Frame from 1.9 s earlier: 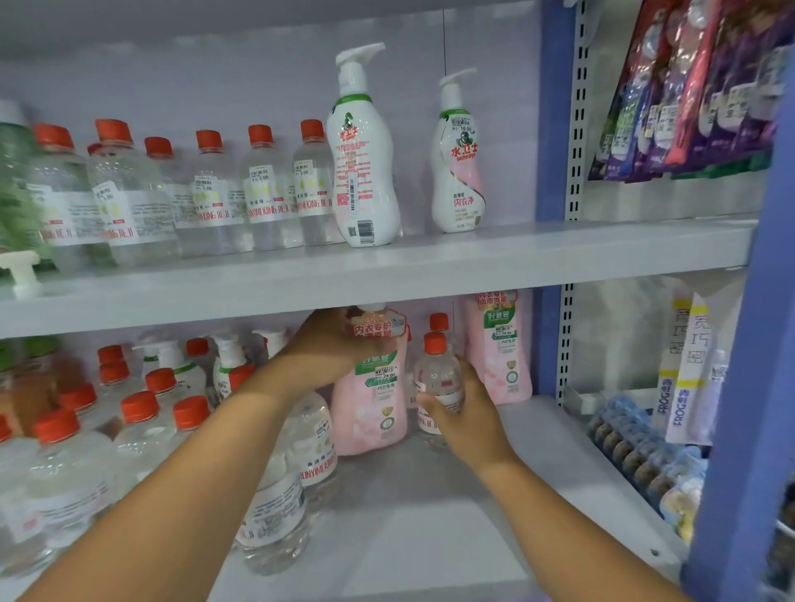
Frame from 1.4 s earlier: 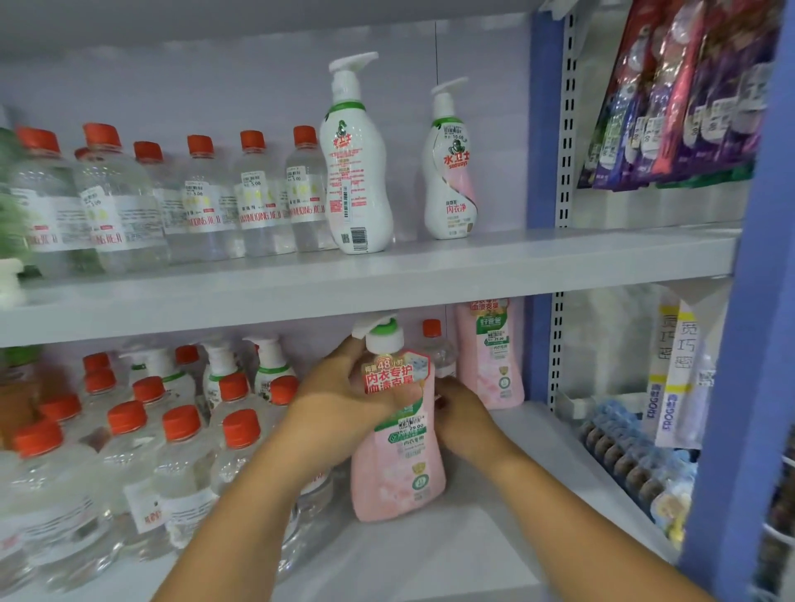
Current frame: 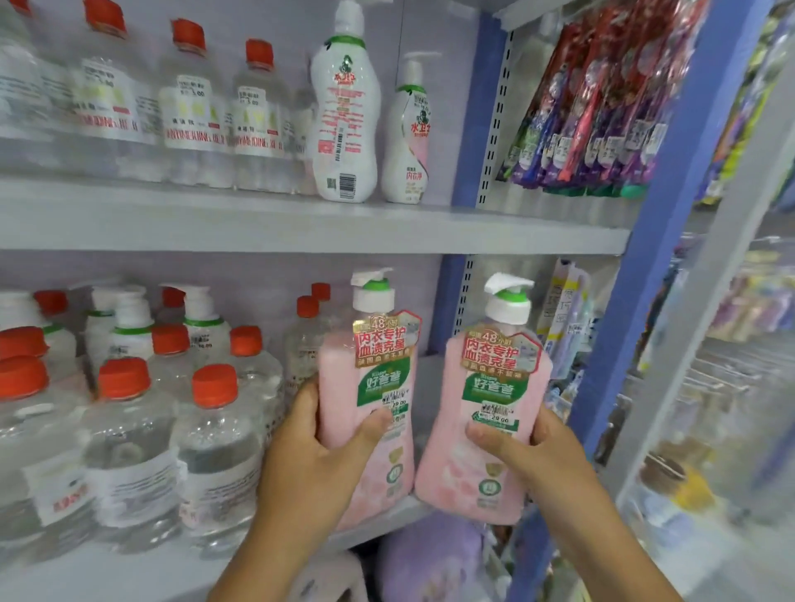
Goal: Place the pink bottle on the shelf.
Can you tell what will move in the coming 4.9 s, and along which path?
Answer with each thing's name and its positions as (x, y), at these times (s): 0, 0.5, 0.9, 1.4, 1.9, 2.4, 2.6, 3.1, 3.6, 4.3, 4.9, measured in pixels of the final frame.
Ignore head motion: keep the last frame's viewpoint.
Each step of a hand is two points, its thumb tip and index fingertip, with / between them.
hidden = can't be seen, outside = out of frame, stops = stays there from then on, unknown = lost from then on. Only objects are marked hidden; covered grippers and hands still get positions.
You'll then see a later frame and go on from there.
pink pump bottle: (369, 416) outside hidden hidden hidden hidden hidden hidden hidden hidden hidden
pink pump bottle: (484, 416) (487, 545) outside hidden hidden hidden hidden hidden hidden hidden hidden
left hand: (384, 417)/(354, 378) outside/(238, 562) unknown
right hand: (463, 441)/(475, 400) outside/(445, 490) unknown

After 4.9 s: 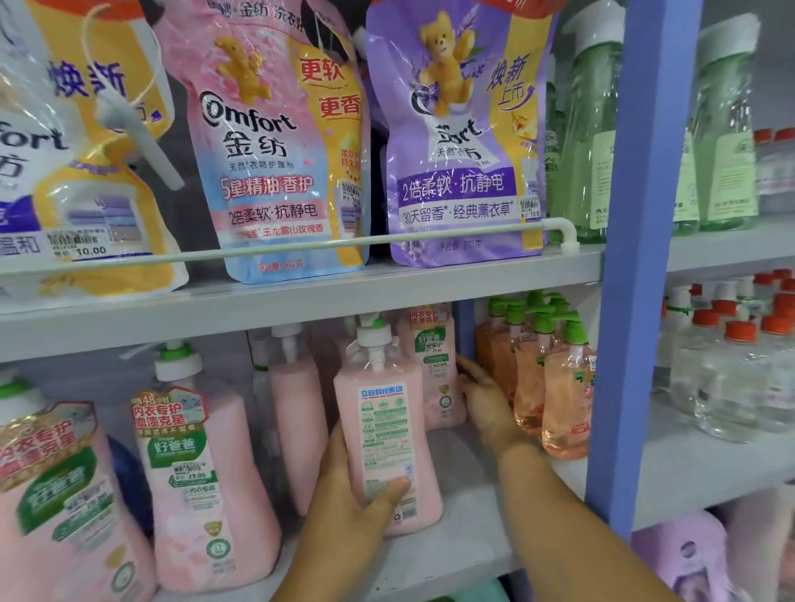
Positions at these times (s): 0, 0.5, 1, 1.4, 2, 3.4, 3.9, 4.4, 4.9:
pink pump bottle: (62, 521) (62, 521) (62, 521) (62, 521) (62, 521) (62, 521) (57, 542) (257, 478) (337, 428)
pink pump bottle: (205, 484) (205, 484) (205, 484) (205, 484) (205, 484) (205, 484) (207, 477) (348, 414) (381, 396)
pink pump bottle: (386, 434) (468, 399) (442, 388) (436, 380) hidden hidden hidden hidden hidden
pink pump bottle: (434, 369) (415, 365) (415, 365) hidden hidden hidden hidden hidden hidden
pink pump bottle: (361, 371) (361, 371) (360, 369) (363, 375) (441, 409) (459, 392) stops
left hand: (404, 488)/(369, 412) (449, 493)/(469, 460) (398, 402)/(339, 387) (394, 417)/(356, 398) (408, 461)/(402, 400) (340, 427)/(326, 387) (75, 561)/(14, 531) (242, 506)/(238, 475) (331, 462)/(313, 412)
right hand: (457, 377)/(451, 356) (444, 421)/(471, 401) (453, 397)/(452, 375) (410, 432)/(462, 376) (411, 440)/(446, 386) (441, 415)/(496, 376) (191, 513)/(219, 456) (345, 428)/(349, 396) (457, 398)/(493, 357)

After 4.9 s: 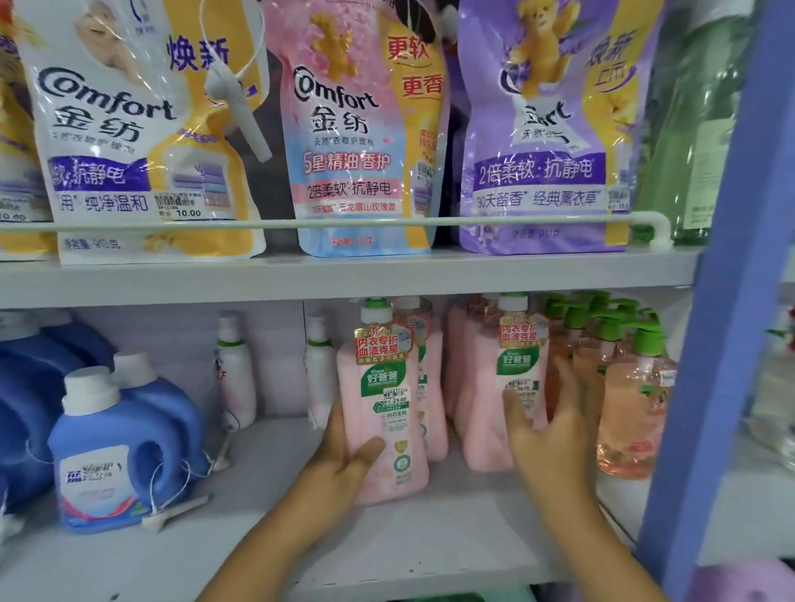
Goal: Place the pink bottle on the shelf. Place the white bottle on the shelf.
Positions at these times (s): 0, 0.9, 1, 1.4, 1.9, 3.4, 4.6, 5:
pink pump bottle: (383, 410) (424, 393) (423, 393) (422, 390) (421, 388) (421, 388) hidden hidden
white pump bottle: (235, 376) (235, 376) (235, 376) (235, 376) (235, 376) (328, 470) outside (723, 396)
white pump bottle: (320, 376) (320, 376) (320, 376) (320, 376) (320, 376) (444, 492) outside outside
left hand: (374, 441)/(361, 392) (414, 419)/(407, 389) (415, 420)/(405, 387) (424, 454)/(410, 402) (399, 434)/(378, 400) (370, 533)/(340, 477) outside/(766, 421) (750, 438)/(671, 393)
right hand: (508, 397)/(551, 359) (475, 415)/(520, 380) (474, 417)/(519, 383) (471, 427)/(516, 393) (480, 437)/(544, 398) (416, 546)/(431, 503) outside outside

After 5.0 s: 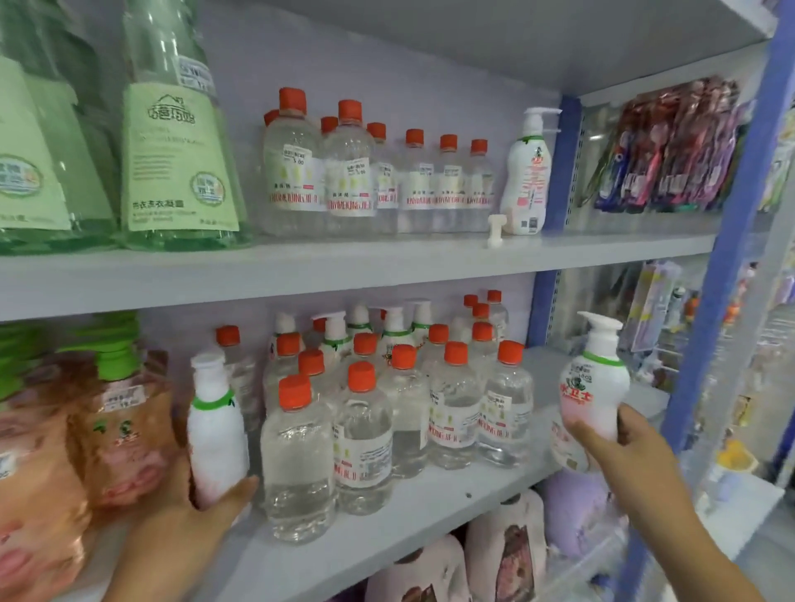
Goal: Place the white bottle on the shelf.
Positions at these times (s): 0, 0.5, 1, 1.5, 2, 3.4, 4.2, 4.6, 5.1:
white pump bottle: (217, 441) (243, 392) (268, 401) stops
white pump bottle: (590, 397) (538, 365) (534, 348) stops
clear red-capped bottle: (298, 462) (298, 462) (317, 469) (657, 304) (458, 154) (404, 186) (406, 179) stops
clear red-capped bottle: (506, 407) (506, 407) (511, 402) outside (536, 170) (440, 190) (443, 180) stops
left hand: (257, 483)/(198, 437) (249, 444)/(227, 450) (369, 478)/(309, 453) (740, 394)/(692, 269) (488, 164)/(449, 150) (424, 140)/(401, 99) (336, 123)/(281, 112) (336, 127)/(290, 117) (355, 81)/(297, 51)
right hand: (568, 421)/(576, 405) (529, 384)/(534, 368) (502, 427)/(495, 381) outside/(768, 250) (514, 166)/(516, 170) (434, 139)/(433, 153) (432, 81)/(425, 78) (328, 111)/(345, 131) (433, 86)/(421, 72)

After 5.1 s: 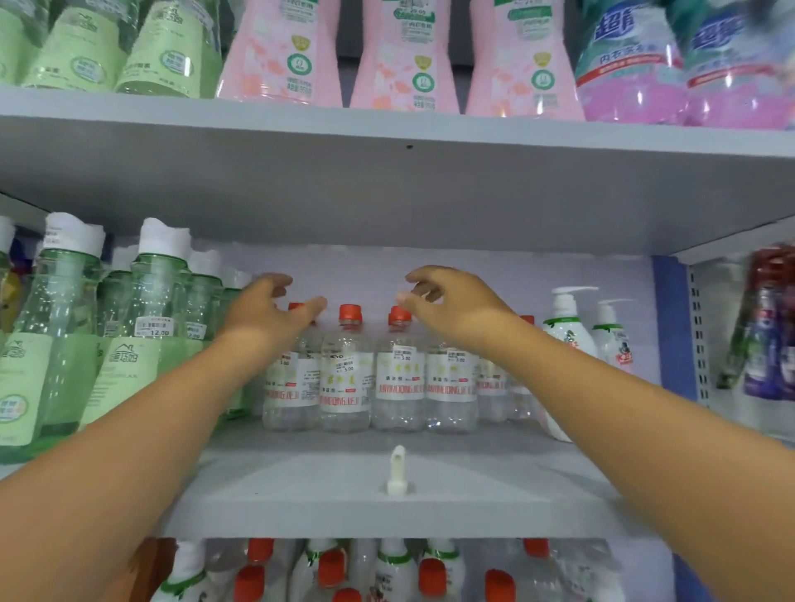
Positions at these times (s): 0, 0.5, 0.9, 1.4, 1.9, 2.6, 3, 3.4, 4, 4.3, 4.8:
white pump bottle: (568, 354) (568, 354) (573, 375) (576, 375) outside outside outside stops
white pump bottle: (614, 348) (614, 348) (618, 371) (648, 376) outside (631, 601) outside stops
clear red-capped bottle: outside outside outside outside outside outside outside outside outside outside (594, 362)
clear red-capped bottle: hidden hidden hidden hidden hidden outside outside outside outside outside (714, 353)
left hand: (326, 297)/(293, 278) (594, 339)/(524, 327) (583, 374)/(560, 363) (596, 374)/(568, 356) outside outside outside outside outside outside (677, 392)/(578, 344)
right hand: (397, 292)/(401, 277) (636, 345)/(658, 350) (589, 362)/(608, 352) (632, 382)/(633, 380) outside outside outside outside/(507, 576) outside outside (693, 360)/(678, 329)

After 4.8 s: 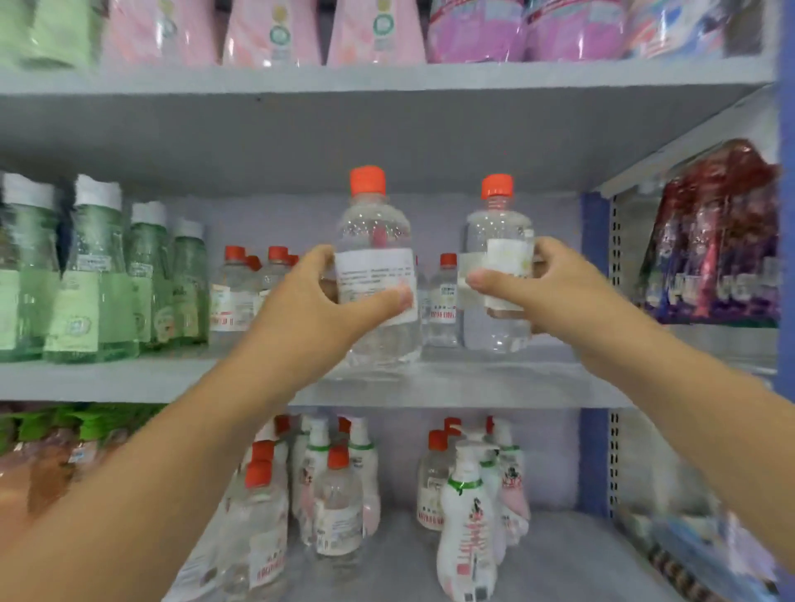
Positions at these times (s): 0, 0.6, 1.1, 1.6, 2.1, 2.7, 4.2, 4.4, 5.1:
clear red-capped bottle: (375, 273) (405, 303) stops
clear red-capped bottle: (497, 267) (469, 304) (457, 305) stops
left hand: (414, 289)/(375, 261) (430, 272)/(391, 247) (433, 283)/(411, 255) (418, 257)/(405, 258) (422, 254)/(416, 245) (416, 252)/(415, 249) (410, 238)/(406, 231) (361, 242)/(358, 232) (377, 264)/(355, 275)
right hand: (464, 271)/(490, 251) (442, 316)/(487, 290) (443, 264)/(449, 272) (444, 255)/(453, 270) (446, 255)/(453, 268) (445, 258)/(452, 269) (444, 252)/(457, 262) (446, 251)/(459, 260) (444, 265)/(457, 274)

